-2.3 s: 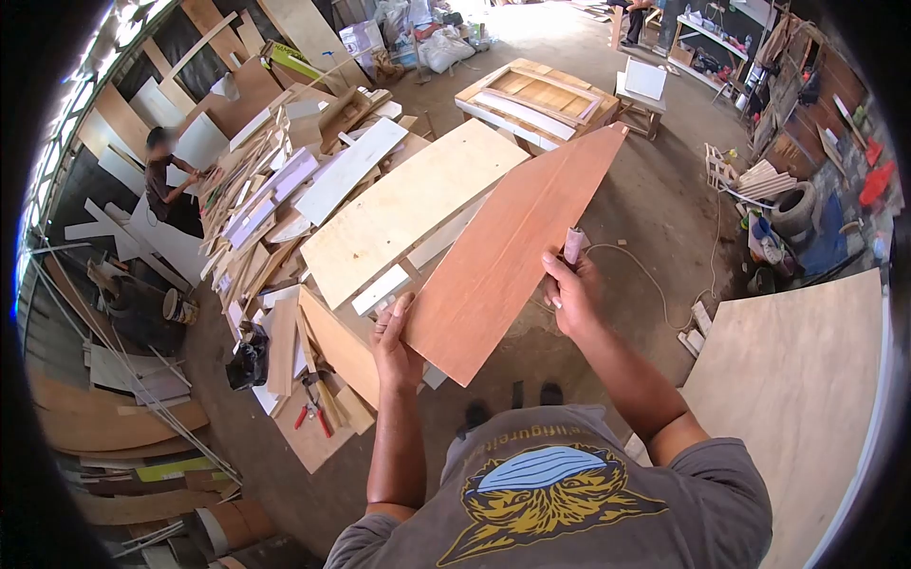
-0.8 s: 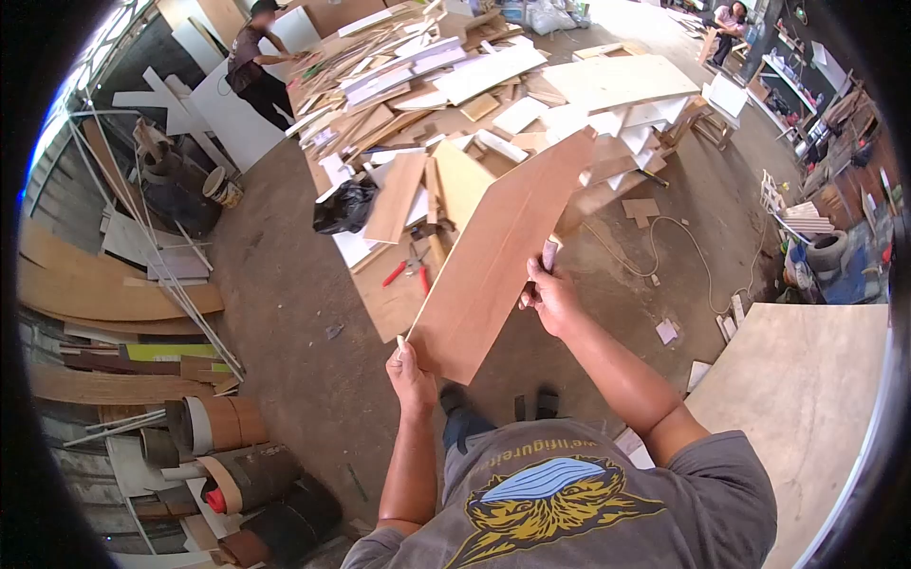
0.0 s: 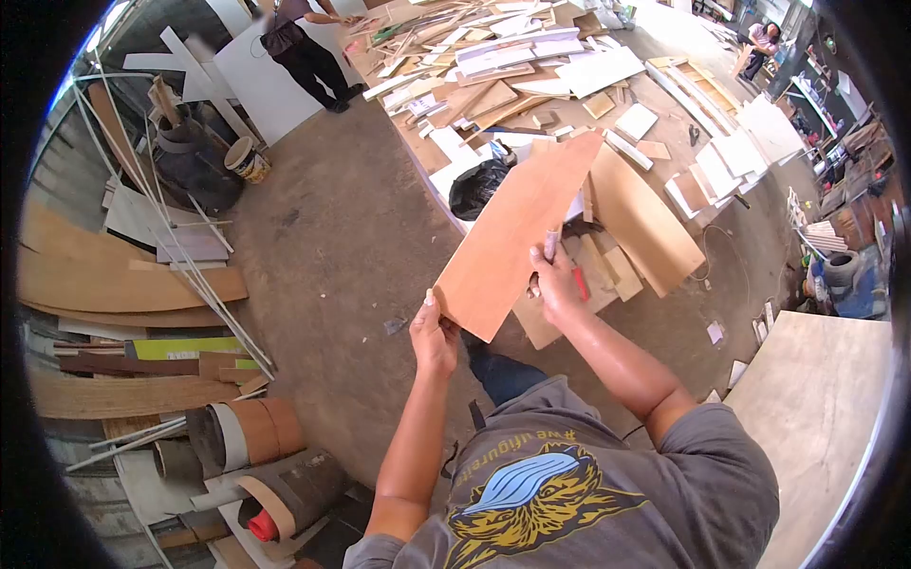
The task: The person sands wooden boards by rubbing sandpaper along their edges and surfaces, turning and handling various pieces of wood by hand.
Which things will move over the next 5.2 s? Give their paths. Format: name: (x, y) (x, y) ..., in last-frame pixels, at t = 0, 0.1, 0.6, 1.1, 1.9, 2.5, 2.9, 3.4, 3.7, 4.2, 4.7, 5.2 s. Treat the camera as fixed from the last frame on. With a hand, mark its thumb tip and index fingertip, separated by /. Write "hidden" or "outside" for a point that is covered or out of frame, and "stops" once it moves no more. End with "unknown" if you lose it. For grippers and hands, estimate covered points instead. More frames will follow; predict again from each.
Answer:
long reddish plywood board: (517, 235) (505, 221) (454, 155) (441, 120) (477, 87) (488, 84) stops
folded sandpaper: (551, 245) (533, 226) (469, 148) (443, 113) (471, 80) (433, 30) (452, 34) (449, 21) (461, 20) stops
left hand: (428, 294)/(442, 292) (417, 267)/(431, 267) (382, 173)/(392, 175) (372, 114)/(379, 122) (421, 64)/(425, 75) (414, 32)/(416, 32) (430, 35)/(433, 30) (423, 27)/(427, 22) stops
right hand: (532, 247)/(532, 249) (516, 229)/(516, 232) (455, 146)/(455, 149) (431, 112)/(433, 117) (465, 77)/(473, 87) (426, 29)/(433, 32) (440, 36)/(456, 34) (437, 22)/(453, 23) (449, 19)/(464, 24) (456, 22)/(465, 30) (458, 18)/(464, 22) (457, 18)/(459, 23)

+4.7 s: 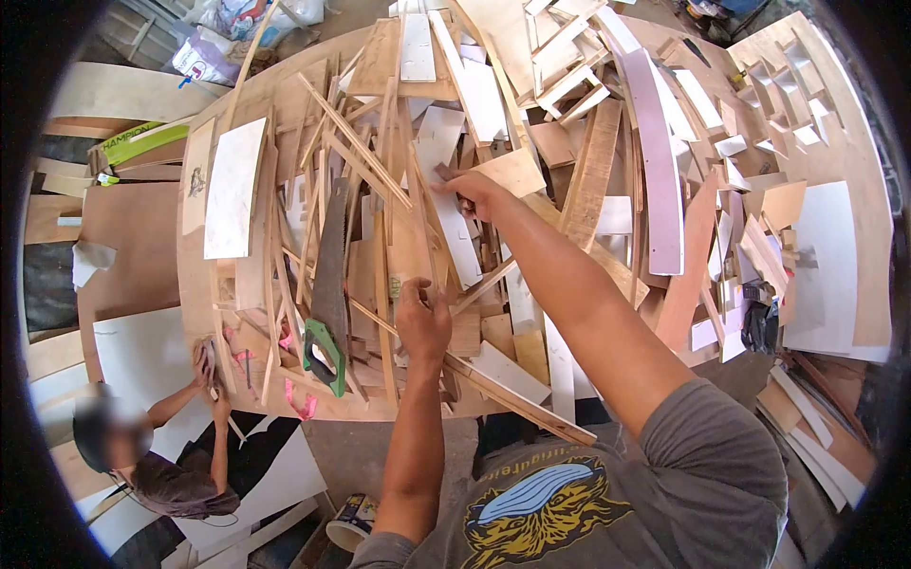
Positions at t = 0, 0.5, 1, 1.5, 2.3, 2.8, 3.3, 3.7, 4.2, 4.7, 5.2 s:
folded sandpaper: (446, 172) (447, 179) (532, 197) (739, 210) (733, 211) (752, 192) (556, 140) (494, 121) (514, 97) (720, 122) (783, 209)
white plank with screw holes: (450, 215) (453, 227) (547, 252) (711, 253) (713, 232) (730, 220) (733, 225) (733, 225) (733, 225) (733, 225) hidden
short pale wood strip: hidden hidden (493, 195) (679, 168) (672, 177) stops
jagged white plywood offcut: hidden hidden hidden hidden hidden hidden hidden hidden hidden (623, 111) (746, 209)
left hand: (441, 290)/(425, 283) (441, 292)/(426, 286) (488, 253)/(479, 250) (717, 215)/(703, 201) (737, 211)/(720, 219) (754, 205)/(746, 208) (553, 157)/(545, 157) (473, 145)/(475, 150) (452, 143)/(455, 148) (616, 136)/(621, 136) (754, 214)/(765, 229)
right hand: (429, 185)/(434, 179) (434, 189)/(443, 191) (525, 218)/(532, 213) (736, 219)/(730, 211) (731, 217)/(734, 221) (751, 195)/(749, 198) (549, 152)/(549, 151) (487, 137)/(489, 133) (507, 103)/(509, 112) (701, 116)/(690, 116) (780, 204)/(778, 206)

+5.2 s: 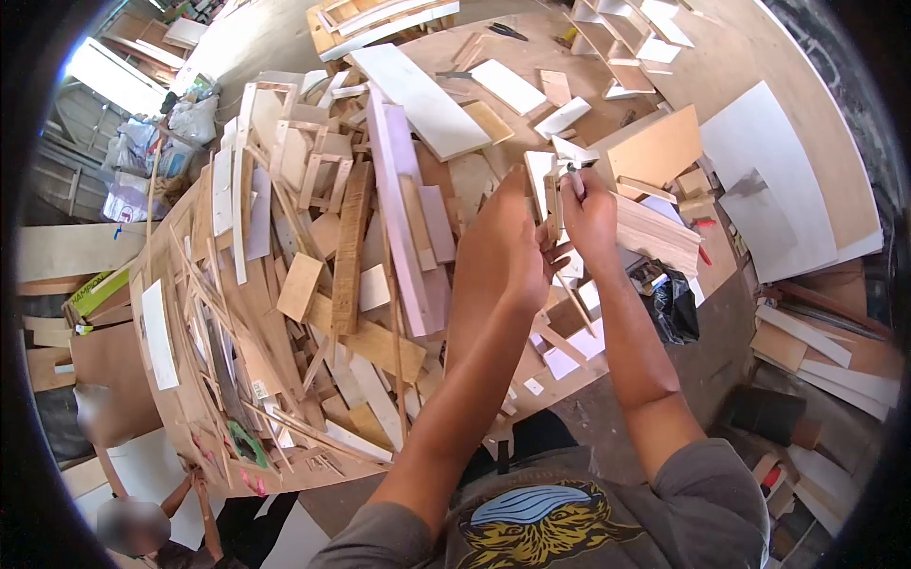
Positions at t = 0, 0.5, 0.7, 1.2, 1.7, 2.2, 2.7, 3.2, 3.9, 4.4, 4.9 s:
folded sandpaper: (576, 182) (534, 225) (436, 238) (268, 252) (251, 241) (234, 228) (270, 237) (392, 245) (286, 340) (271, 348) (264, 254)
narrow white wood strip: (239, 213) (239, 213) (239, 213) (239, 213) (239, 213) (241, 219) (225, 250) (219, 270) (213, 288) stops
jagged white plywood offcut: (554, 199) (569, 220) stops
wide stained plywood panel: (216, 213) (216, 213) (216, 213) (216, 213) (216, 213) (219, 232) (265, 227) (364, 250) (374, 263) stops
short white board: (222, 192) (222, 192) (222, 192) (222, 192) (222, 192) (192, 224) (162, 291) stops
left hand: (530, 214)/(563, 220) (513, 233)/(523, 229) (417, 239)/(425, 226) (248, 312)/(254, 306) (238, 307)/(245, 303) (221, 297)/(227, 291) (207, 329)/(210, 325) (257, 342)/(240, 342) (259, 358)/(242, 349) (248, 359)/(236, 352) (249, 359)/(236, 351)
right hand: (566, 179)/(568, 182) (529, 227)/(532, 225) (428, 241)/(430, 238) (259, 264)/(264, 265) (246, 220)/(251, 226) (230, 243)/(241, 242) (263, 252)/(268, 243) (385, 277)/(393, 266) (280, 347)/(289, 338) (269, 355)/(282, 353) (250, 260)/(262, 257)

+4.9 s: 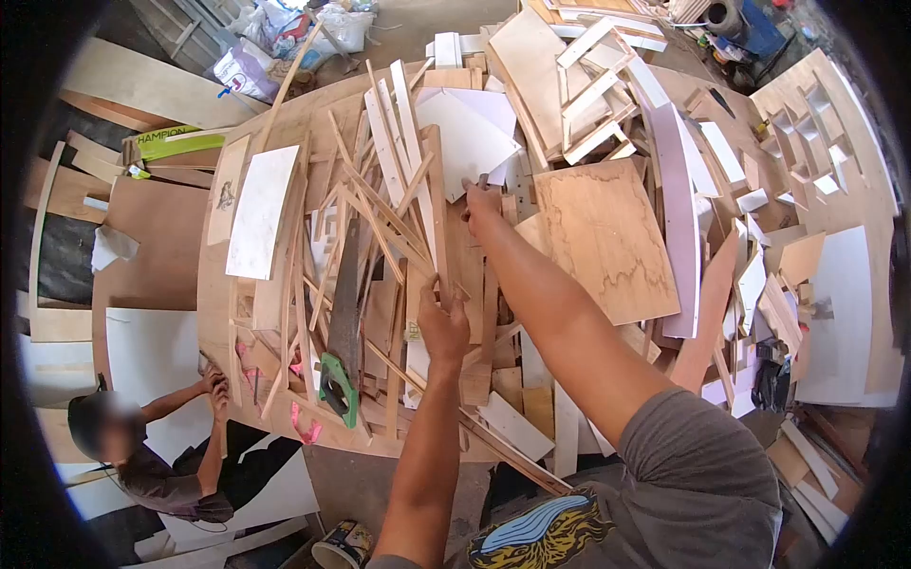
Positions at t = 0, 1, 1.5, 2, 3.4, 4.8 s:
folded sandpaper: (481, 182) (629, 254) (747, 309) hidden hidden hidden
square white panel: (470, 142) (600, 203) (727, 229) (727, 254) stops
L-shaped wooden frame piece: (438, 206) (484, 222) (471, 212) (458, 208) (447, 220) (471, 220)
tan plywood board with sticker: (419, 306) hidden hidden hidden (495, 276) (511, 272)
left hand: (459, 293)/(438, 275) (493, 318)/(477, 296) (482, 306)/(468, 287) (470, 300)/(450, 277) (461, 305)/(439, 279) (477, 306)/(461, 287)
right hand: (463, 179)/(474, 183) (615, 256)/(616, 269) (736, 292)/(735, 296) (631, 288)/(618, 289) (512, 319)/(494, 299) (635, 308)/(636, 292)

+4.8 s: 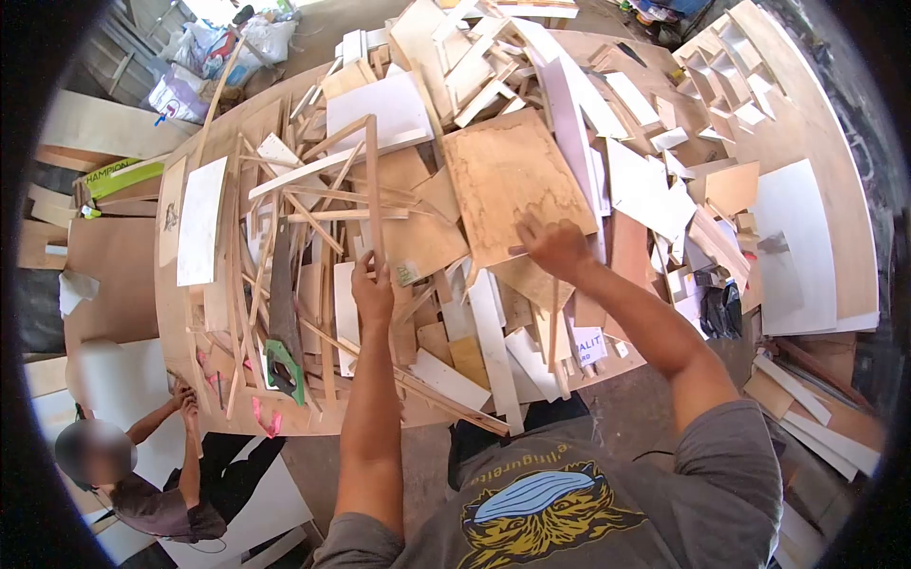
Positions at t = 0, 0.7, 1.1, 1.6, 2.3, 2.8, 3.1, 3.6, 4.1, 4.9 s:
folded sandpaper: hidden (732, 210) (776, 308) (808, 350) (851, 319) (855, 253) (852, 216) (824, 131) (790, 70) (774, 46)
wide stained plywood panel: (517, 185) (795, 273) (825, 412) (842, 436) (880, 355) (883, 281) (879, 243) (860, 167) (833, 105) (822, 79)
L-shaped wooden frame piece: (374, 192) (372, 233) (372, 233) hidden hidden hidden hidden hidden hidden hidden
left hand: (387, 266)/(372, 253) (565, 258)/(532, 244) (659, 363)/(648, 365) (745, 405)/(739, 388) (833, 334)/(831, 321) (842, 266)/(838, 254) (841, 227)/(836, 215) (832, 171)/(822, 158) (810, 121)/(795, 108) (807, 105)/(792, 97)
right hand: (532, 242)/(528, 227) (717, 218)/(705, 219) (772, 309)/(759, 307) (807, 351)/(798, 346) (849, 318)/(845, 315) (853, 253)/(850, 255) (849, 217)/(847, 215) (823, 135)/(818, 132) (791, 76)/(783, 71) (776, 52)/(769, 48)

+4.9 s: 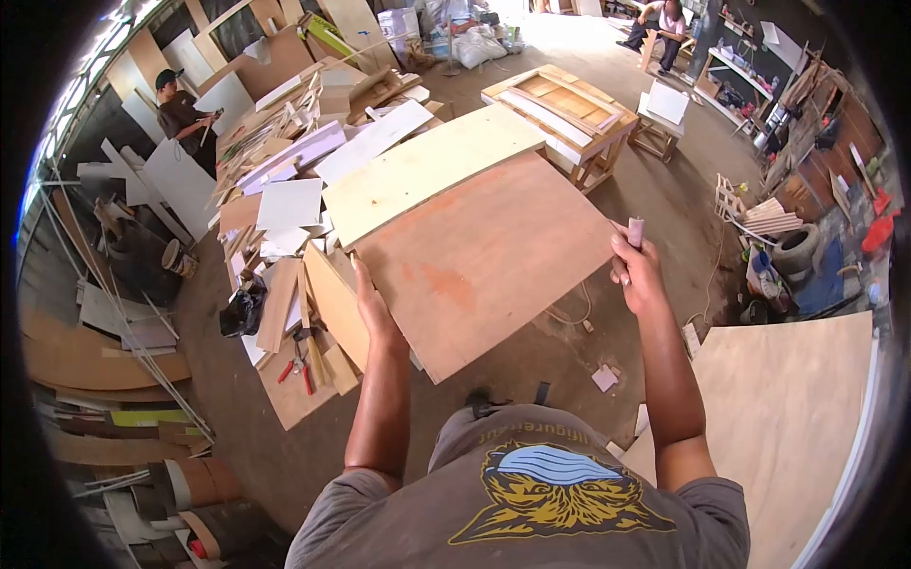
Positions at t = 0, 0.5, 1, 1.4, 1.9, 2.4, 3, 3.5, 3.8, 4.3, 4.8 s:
folded sandpaper: (635, 230) (637, 230) (636, 229) (634, 227) (634, 227) (633, 229) (573, 306) (382, 373) (316, 380) (287, 333) (278, 325)
wide stained plywood panel: (484, 263) (488, 259) (486, 258) (484, 255) (484, 255) (482, 256) (456, 356) (314, 434) (269, 447) (240, 412) (238, 404)
left hand: (355, 260)/(383, 244) (359, 255)/(387, 241) (359, 251)/(388, 242) (358, 249)/(387, 241) (357, 251)/(388, 239) (357, 253)/(390, 244) (379, 382)/(393, 371) (276, 468)/(288, 459) (242, 484)/(254, 474) (216, 443)/(227, 437) (213, 420)/(224, 416)
right hand: (613, 238)/(606, 225) (615, 238)/(607, 224) (613, 234)/(605, 221) (612, 233)/(605, 221) (613, 233)/(605, 221) (612, 235)/(604, 224) (558, 317)/(551, 303) (371, 383)/(371, 381) (308, 386)/(312, 389) (279, 334)/(283, 340) (272, 332)/(276, 332)

